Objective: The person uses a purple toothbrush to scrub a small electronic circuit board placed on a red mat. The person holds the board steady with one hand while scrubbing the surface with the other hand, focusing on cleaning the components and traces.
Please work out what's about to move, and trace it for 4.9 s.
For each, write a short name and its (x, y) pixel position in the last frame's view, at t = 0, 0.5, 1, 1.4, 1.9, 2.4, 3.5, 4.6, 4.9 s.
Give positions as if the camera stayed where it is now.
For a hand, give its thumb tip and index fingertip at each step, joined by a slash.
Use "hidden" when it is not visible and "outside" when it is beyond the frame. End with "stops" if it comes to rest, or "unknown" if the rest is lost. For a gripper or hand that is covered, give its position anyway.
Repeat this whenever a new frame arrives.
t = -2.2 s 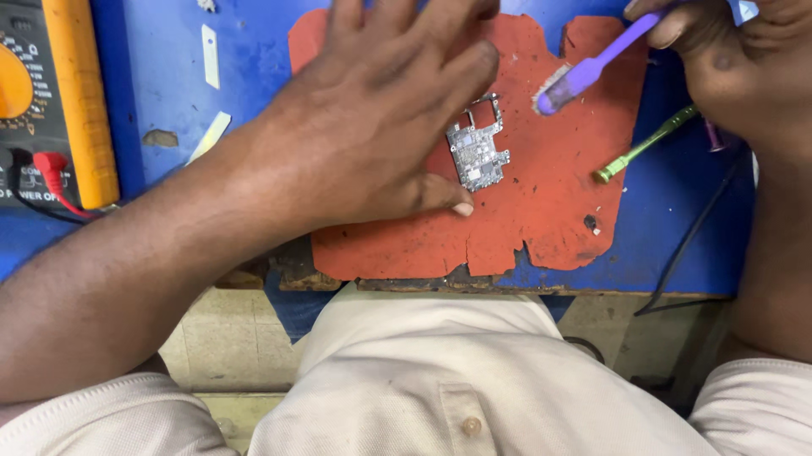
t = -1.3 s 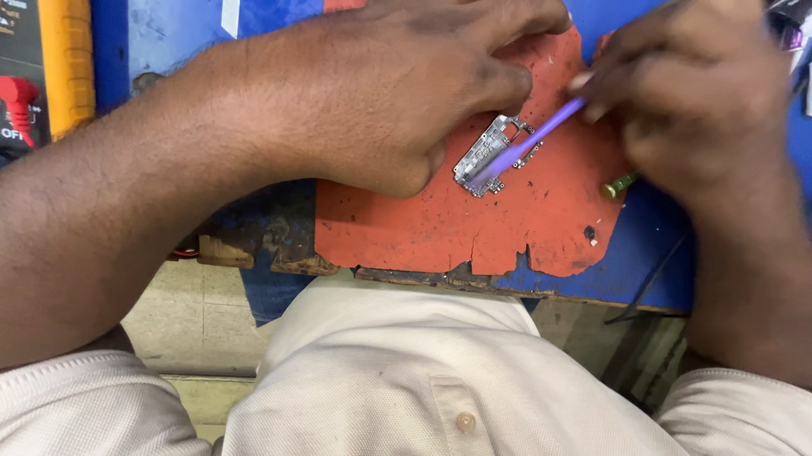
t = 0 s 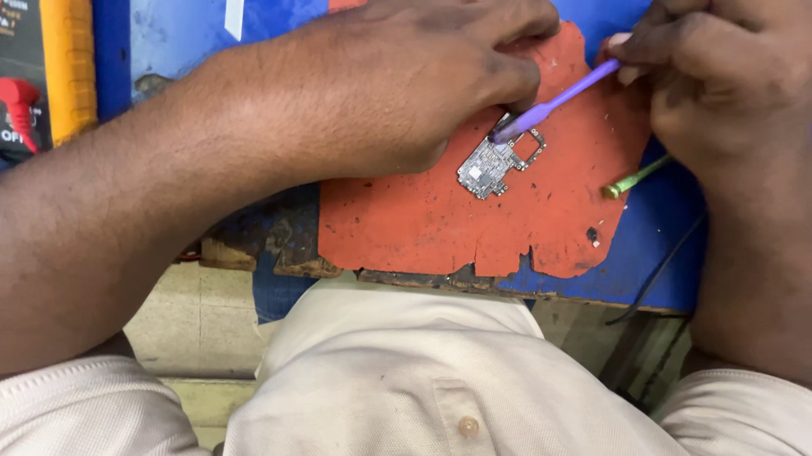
purple toothbrush: (579, 87) (555, 103) (536, 127) (563, 107) (531, 142) (581, 94) (530, 135) (571, 92) (567, 94)
left hand: (464, 111)/(511, 94) (466, 106)/(513, 89) (457, 104)/(513, 93) (469, 100)/(524, 97) (459, 94)/(526, 95) (459, 97)/(515, 97) stops
right hand: (606, 77)/(603, 91) (610, 84)/(600, 96) (606, 91)/(591, 102) (615, 86)/(597, 94) (594, 94)/(589, 102) (615, 82)/(603, 90) (606, 103)/(591, 102) (628, 89)/(595, 82) (630, 93)/(593, 84)

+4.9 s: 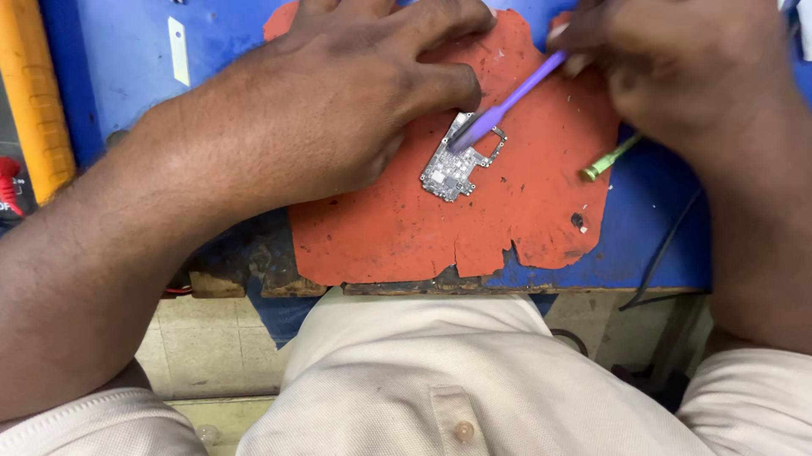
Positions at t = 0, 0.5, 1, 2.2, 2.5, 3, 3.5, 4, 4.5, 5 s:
purple toothbrush: (525, 87) (495, 129) (520, 95) (531, 80) (527, 84) (488, 132) (514, 91) (507, 107) (490, 123) (528, 87)
right hand: (592, 78)/(547, 75) (564, 89)/(538, 92) (568, 91)/(541, 92) (577, 73)/(545, 70) (589, 60)/(555, 60) (567, 80)/(540, 81) (568, 94)/(540, 90) (564, 90)/(544, 89) (573, 81)/(544, 78) (593, 65)/(557, 61)

